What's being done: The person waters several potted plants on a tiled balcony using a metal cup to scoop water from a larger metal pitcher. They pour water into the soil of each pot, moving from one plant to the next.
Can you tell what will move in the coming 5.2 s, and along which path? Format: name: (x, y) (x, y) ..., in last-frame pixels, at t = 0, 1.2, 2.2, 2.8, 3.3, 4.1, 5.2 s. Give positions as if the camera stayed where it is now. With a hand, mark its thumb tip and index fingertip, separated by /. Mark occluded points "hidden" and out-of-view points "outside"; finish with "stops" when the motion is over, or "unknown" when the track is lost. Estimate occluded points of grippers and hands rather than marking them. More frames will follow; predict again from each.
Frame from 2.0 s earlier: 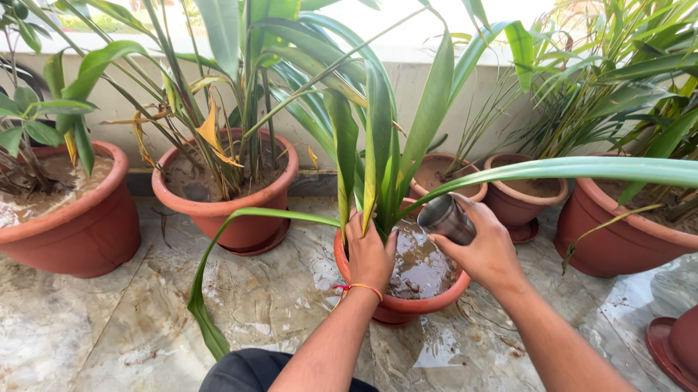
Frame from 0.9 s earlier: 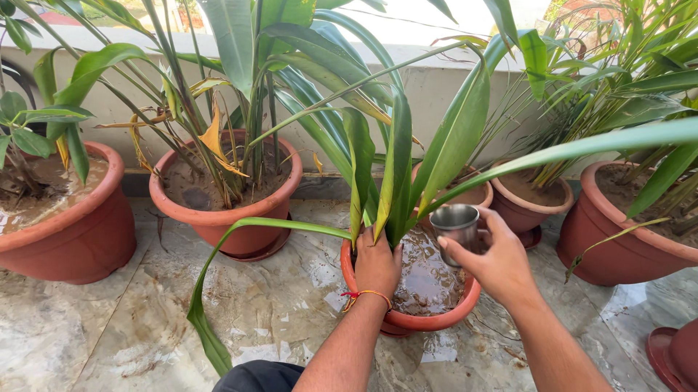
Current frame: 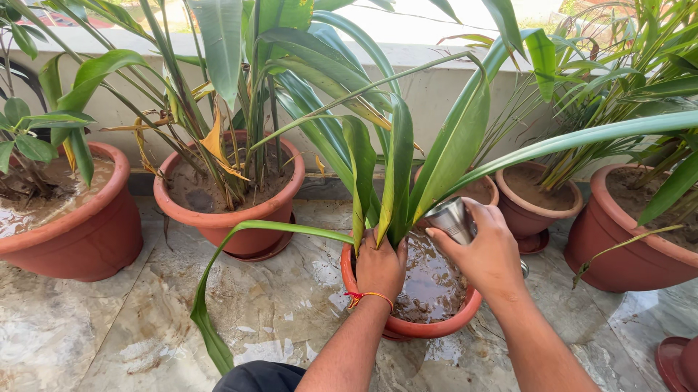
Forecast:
small steel cup: (450, 221) hidden (496, 229) (425, 211) (425, 164) (455, 165) (461, 148)
left hand: (404, 242)/(384, 224) (399, 246)/(377, 229) (398, 260)/(376, 226) (394, 197)/(338, 177) (415, 188)/(352, 176) (402, 211)/(387, 195) (403, 215)/(389, 213)
right hand: (432, 233)/(466, 200) (463, 258)/(468, 259) (495, 234)/(518, 230) (422, 219)/(455, 205) (417, 162)/(442, 145) (446, 166)/(470, 152) (464, 144)/(484, 133)

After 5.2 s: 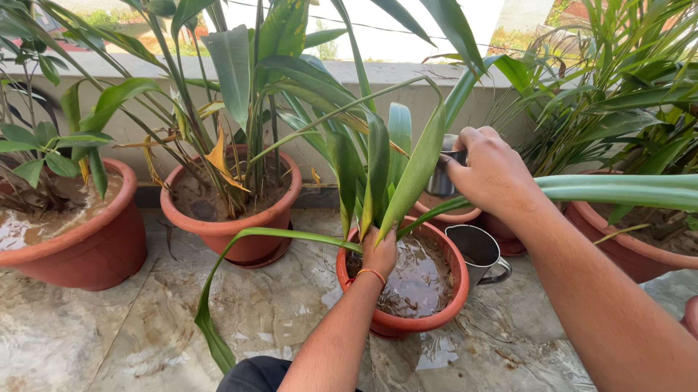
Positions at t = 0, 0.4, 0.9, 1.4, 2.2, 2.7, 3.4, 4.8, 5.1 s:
small steel cup: (443, 166) (409, 229) (416, 258) (426, 273) (422, 253) (411, 258) (432, 281) (398, 284) (399, 283)
left hand: (395, 224)/(382, 222) (391, 245)/(371, 238) (395, 257)/(414, 260) (403, 268)/(408, 268) (373, 278)/(366, 257) (370, 278)/(367, 257) (355, 265)/(354, 260) (366, 275)/(369, 267) (371, 278)/(369, 268)
right hand: (445, 162)/(462, 152) (402, 232)/(428, 223) (412, 270)/(432, 253) (410, 288)/(429, 256) (409, 273)/(428, 228) (400, 270)/(419, 236) (417, 289)/(437, 268) (389, 298)/(410, 263) (389, 297)/(413, 265)

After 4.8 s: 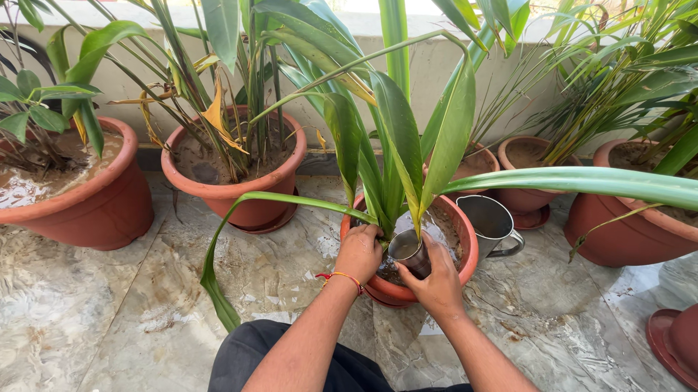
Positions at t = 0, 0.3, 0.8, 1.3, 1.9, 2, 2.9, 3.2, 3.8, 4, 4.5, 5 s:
small steel cup: (409, 253) (410, 252) (423, 243) (492, 238) (496, 245) (496, 245) (499, 250) (492, 251) (493, 260) (495, 259) (485, 248) (466, 216)
left hand: (376, 242)/(379, 234) (381, 246)/(379, 235) (379, 246)/(380, 235) (439, 254)/(419, 225) (448, 238)/(436, 213) (448, 246)/(441, 222) (440, 231)/(431, 209) (445, 256)/(452, 246) (431, 254)/(441, 254) (423, 236)/(432, 235) (443, 259)/(440, 236) (440, 222)/(439, 229)
right hand: (398, 267)/(422, 231) (399, 266)/(425, 233) (408, 256)/(434, 232) (476, 249)/(503, 226) (480, 259)/(505, 235) (481, 259)/(506, 234) (486, 265)/(509, 239) (481, 267)/(503, 240) (482, 275)/(503, 249) (483, 274)/(504, 248) (473, 264)/(494, 236) (462, 237)/(473, 192)

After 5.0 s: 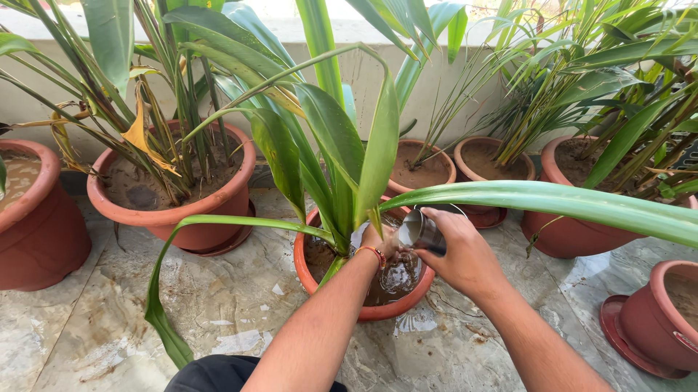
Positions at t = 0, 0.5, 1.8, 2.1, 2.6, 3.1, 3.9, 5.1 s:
small steel cup: (420, 232) (435, 225) (408, 66) (408, 58) (418, 86) (456, 168) (469, 228) (451, 215)
left hand: (402, 229)/(401, 238) (399, 221)/(400, 235) (368, 150)/(338, 126) (365, 152)/(364, 150) (371, 157)/(372, 156) (365, 179)/(353, 164) (357, 191)/(345, 175) (351, 200)/(305, 163)
right hand: (418, 255)/(425, 206) (426, 245)/(443, 208) (396, 109)/(423, 37) (397, 100)/(406, 39) (399, 100)/(426, 53) (454, 175)/(457, 138) (463, 240)/(468, 243) (455, 212)/(460, 203)

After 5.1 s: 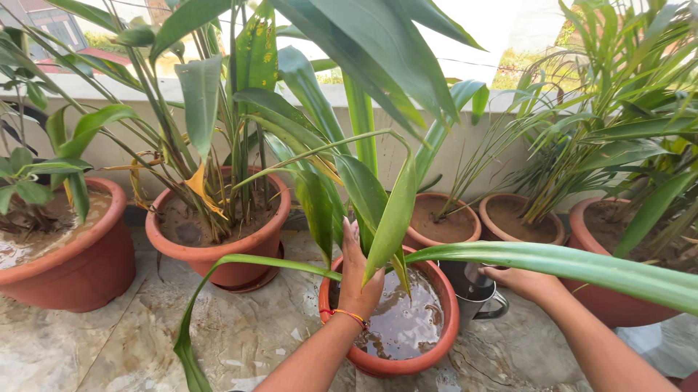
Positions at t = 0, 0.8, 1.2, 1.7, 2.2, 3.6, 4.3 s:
small steel cup: (478, 273) (463, 179) (424, 158) (401, 149) (415, 167) (432, 174) hidden
left hand: (382, 254)/(343, 218) (365, 223)/(332, 204) (370, 195)/(357, 193) (369, 194)/(366, 197) (372, 220)/(370, 218) (380, 225)/(366, 227) (387, 235)/(388, 232)
right hand: (482, 271)/(487, 262) (461, 186)/(480, 174) (422, 162)/(440, 145) (400, 171)/(411, 149) (405, 169)/(432, 155) (426, 183)/(442, 167) (453, 170)/(464, 149)

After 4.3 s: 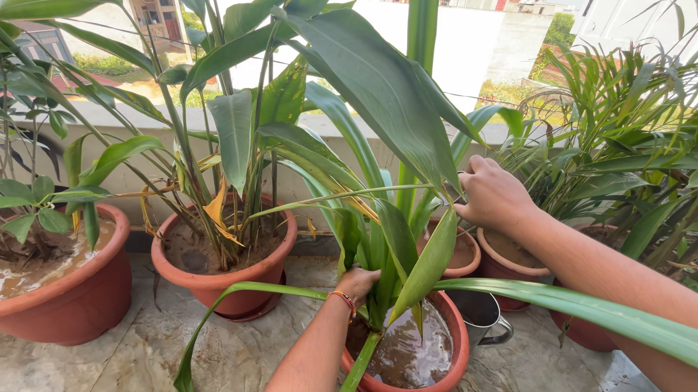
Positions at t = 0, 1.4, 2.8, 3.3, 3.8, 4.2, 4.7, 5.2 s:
small steel cup: hidden (465, 312) (407, 285) (396, 258) (487, 230) (496, 206) (484, 199) (489, 197)
terracotta pot with long strap-leaved plant: (406, 344) (406, 344) (366, 303) (357, 281) (361, 274) stops
left hand: (387, 269)/(387, 265) (362, 291)/(356, 287) (328, 292)/(327, 297) (317, 267)/(303, 272) (457, 277)/(458, 274) (474, 244)/(476, 250) (471, 243)/(471, 248) (461, 227)/(457, 230)
right hand: (453, 208)/(463, 188) (459, 309)/(480, 286) (399, 291)/(410, 283) (388, 262)/(410, 241) (477, 247)/(483, 228) (488, 216)/(507, 195) (477, 210)/(492, 187) (481, 208)/(495, 185)

